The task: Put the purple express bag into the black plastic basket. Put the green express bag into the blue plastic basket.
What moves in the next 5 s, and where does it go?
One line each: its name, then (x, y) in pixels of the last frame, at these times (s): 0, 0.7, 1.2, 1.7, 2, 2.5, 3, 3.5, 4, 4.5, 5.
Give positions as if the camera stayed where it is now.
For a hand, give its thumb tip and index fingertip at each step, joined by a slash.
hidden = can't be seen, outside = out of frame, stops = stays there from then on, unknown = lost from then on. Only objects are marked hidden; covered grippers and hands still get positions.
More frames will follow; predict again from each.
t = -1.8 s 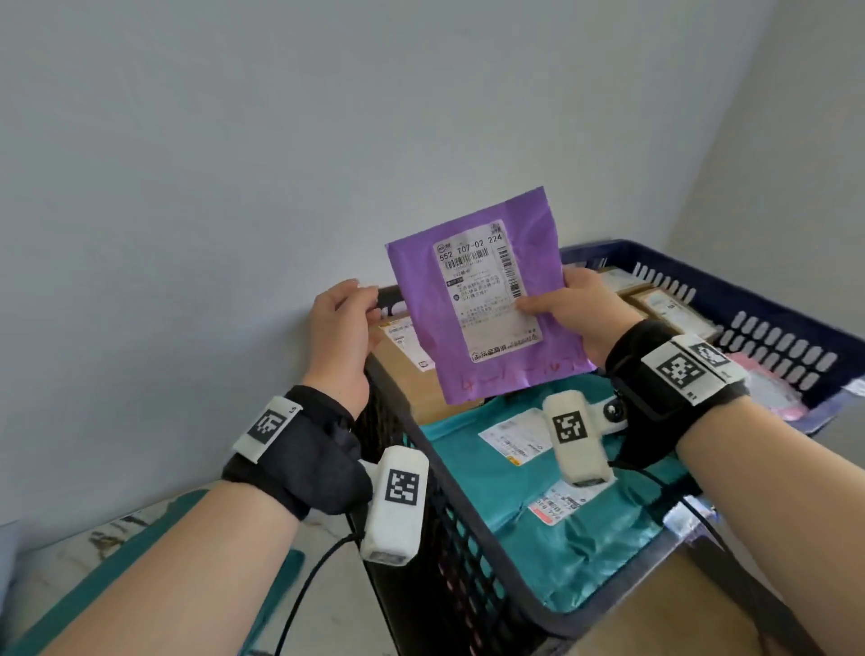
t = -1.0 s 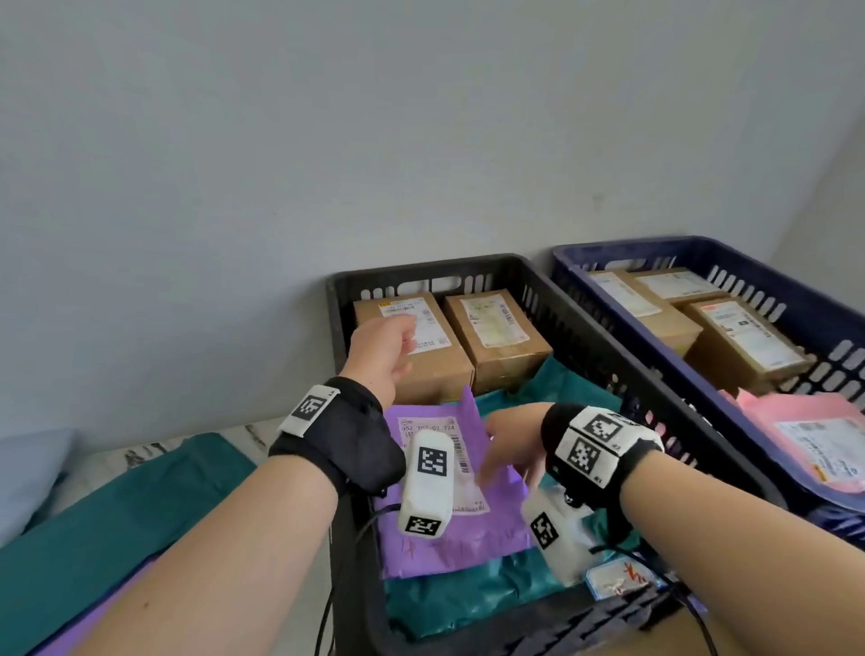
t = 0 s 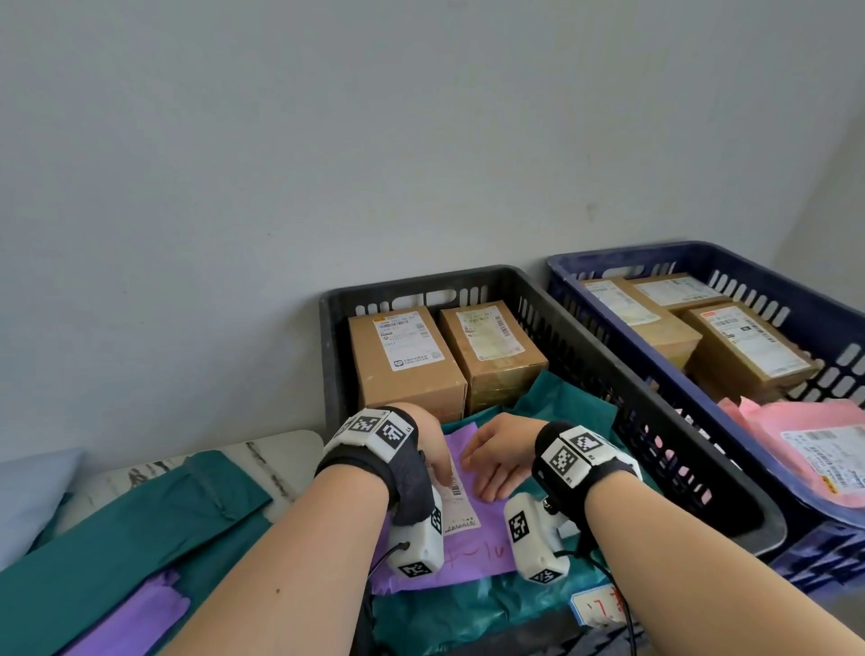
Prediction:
purple express bag with red handwriting: (456, 514) (440, 496) stops
long green express bag: (122, 548) (122, 548) (122, 548) (122, 548) (122, 548) (95, 562) (61, 548) (98, 458) (17, 440) outside (0, 451)
left hand: (454, 480)/(431, 474) (361, 331)/(380, 330) (54, 411)/(68, 402) outside outside outside outside outside outside outside outside
right hand: (466, 467)/(463, 468) (411, 350)/(410, 358) (171, 388)/(170, 393) (101, 481)/(96, 485) (153, 526)/(147, 529) (186, 558)/(181, 537) (129, 522)/(130, 512) (110, 403)/(118, 408) (101, 388)/(89, 375) (68, 408)/(76, 385) (61, 412)/(63, 385)

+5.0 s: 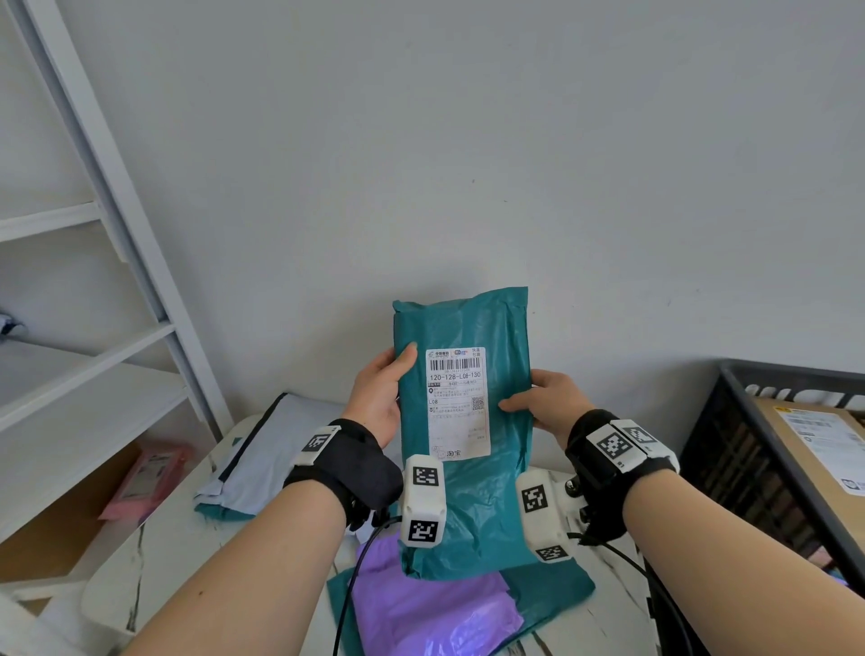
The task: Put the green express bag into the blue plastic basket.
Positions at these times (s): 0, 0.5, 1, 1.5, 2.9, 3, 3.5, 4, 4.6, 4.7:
long green express bag: (465, 430) (475, 430) (479, 432) (522, 366) outside outside hidden hidden outside outside
left hand: (417, 345)/(422, 340) (430, 345)/(435, 340) (434, 347)/(439, 343) (470, 290)/(483, 293) outside outside outside outside outside outside
right hand: (502, 411)/(500, 387) (512, 415)/(510, 391) (516, 417)/(514, 393) (548, 385)/(548, 365) outside outside unknown

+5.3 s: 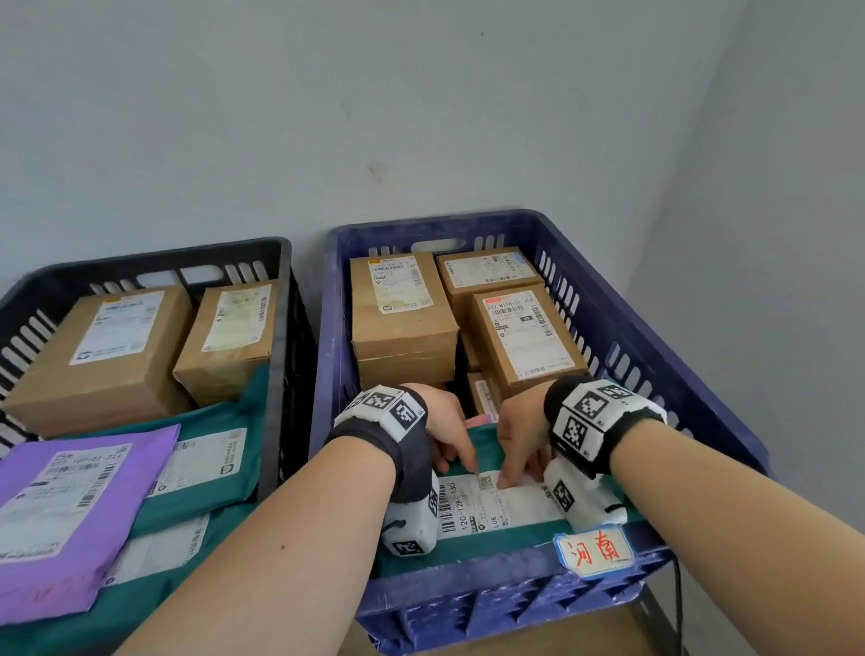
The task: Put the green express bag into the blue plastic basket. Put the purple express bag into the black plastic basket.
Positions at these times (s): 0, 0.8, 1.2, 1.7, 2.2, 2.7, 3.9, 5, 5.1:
long green express bag: (503, 503) (471, 487) stops
left hand: (473, 469)/(461, 458) (482, 335)/(472, 342) (388, 255)/(385, 263) outside outside outside outside outside outside
right hand: (502, 489)/(520, 472) (485, 339)/(507, 352) (436, 249)/(441, 265) (75, 268)/(68, 283) outside outside outside outside outside

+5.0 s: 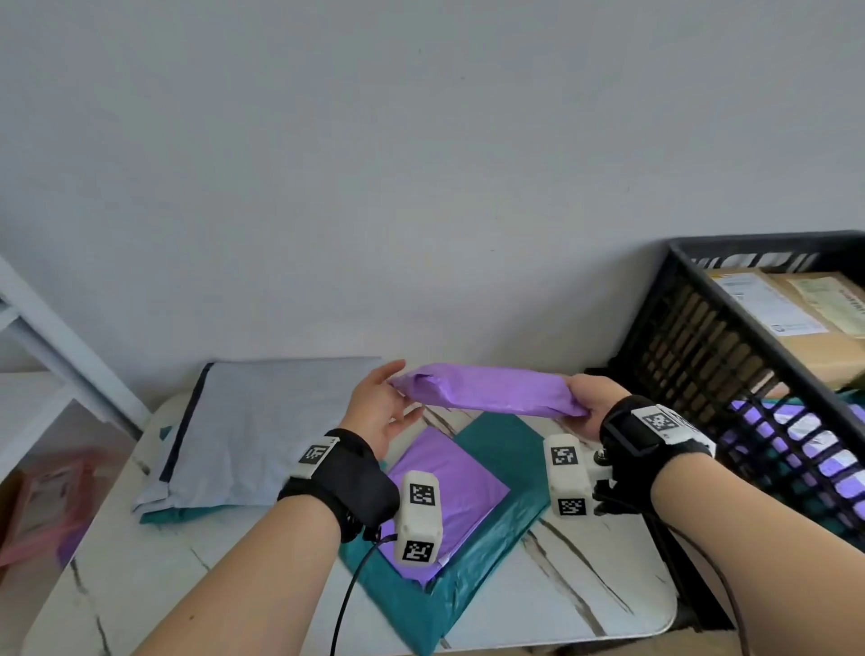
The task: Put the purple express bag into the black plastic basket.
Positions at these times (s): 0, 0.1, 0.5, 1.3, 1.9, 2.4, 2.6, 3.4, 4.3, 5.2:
thick purple express bag: (489, 390) (490, 380) (484, 343) (476, 353) (477, 350) (517, 366) (585, 373) outside outside outside
left hand: (397, 410)/(406, 366) (414, 396)/(415, 347) (440, 342)/(433, 331) (429, 307)/(425, 306) (430, 302)/(427, 301) (479, 300)/(481, 306) (545, 298)/(550, 305) outside outside outside
right hand: (553, 395)/(536, 384) (557, 392)/(540, 380) (565, 365)/(557, 360) (512, 340)/(509, 332) (512, 334)/(512, 327) (545, 350)/(545, 344) (600, 348)/(602, 345) outside outside outside

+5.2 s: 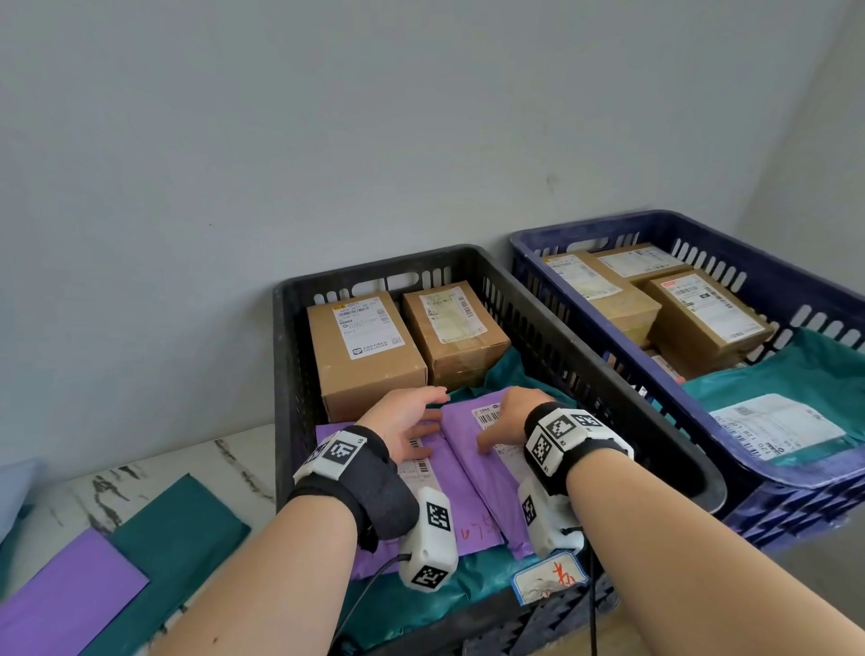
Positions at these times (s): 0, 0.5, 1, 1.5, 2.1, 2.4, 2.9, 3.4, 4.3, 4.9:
thick purple express bag: (503, 463) (478, 467) stops
small purple express bag with yellow-marked label: (68, 595) (68, 595) (68, 595) (68, 595) (68, 595) (68, 595) (40, 619) (43, 501) (40, 411) (49, 413)
left hand: (449, 395)/(451, 399) (423, 348)/(428, 349) (233, 293)/(233, 292) outside outside outside outside outside outside outside
right hand: (476, 448)/(502, 427) (458, 388)/(473, 394) (326, 314)/(339, 325) (78, 390)/(95, 399) (68, 523)/(68, 519) (94, 569)/(106, 548) (92, 589)/(100, 537) (111, 477)/(100, 471) (97, 385)/(71, 388) (116, 385)/(105, 380)

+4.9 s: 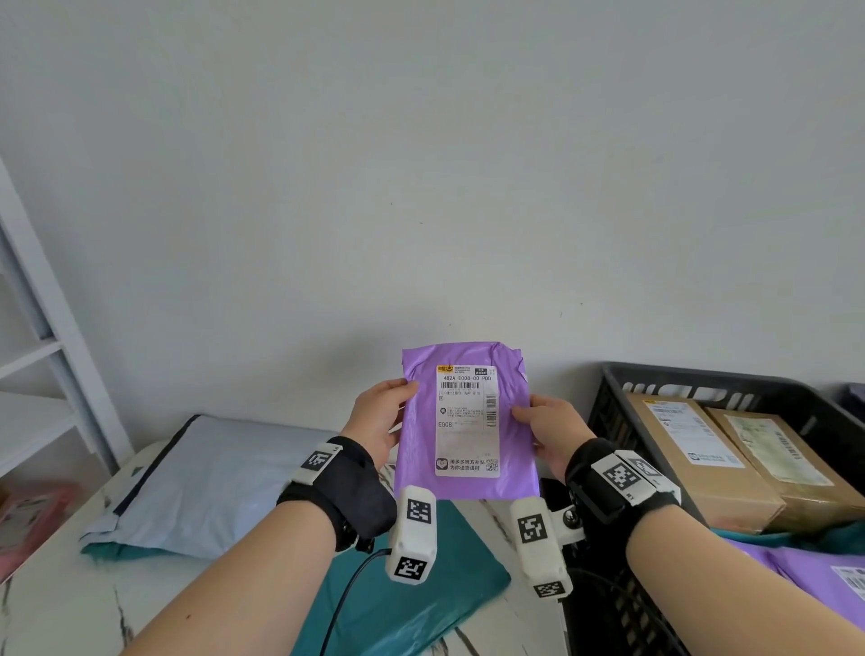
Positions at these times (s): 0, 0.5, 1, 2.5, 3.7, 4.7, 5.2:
small purple express bag with yellow-marked label: (466, 421) (462, 423) (564, 380) outside outside outside hidden
left hand: (419, 385)/(420, 384) (416, 390)/(421, 393) (518, 346)/(524, 350) outside outside outside (834, 449)/(856, 443)
right hand: (514, 416)/(501, 408) (512, 416)/(508, 419) (603, 405)/(600, 388) outside outside outside outside

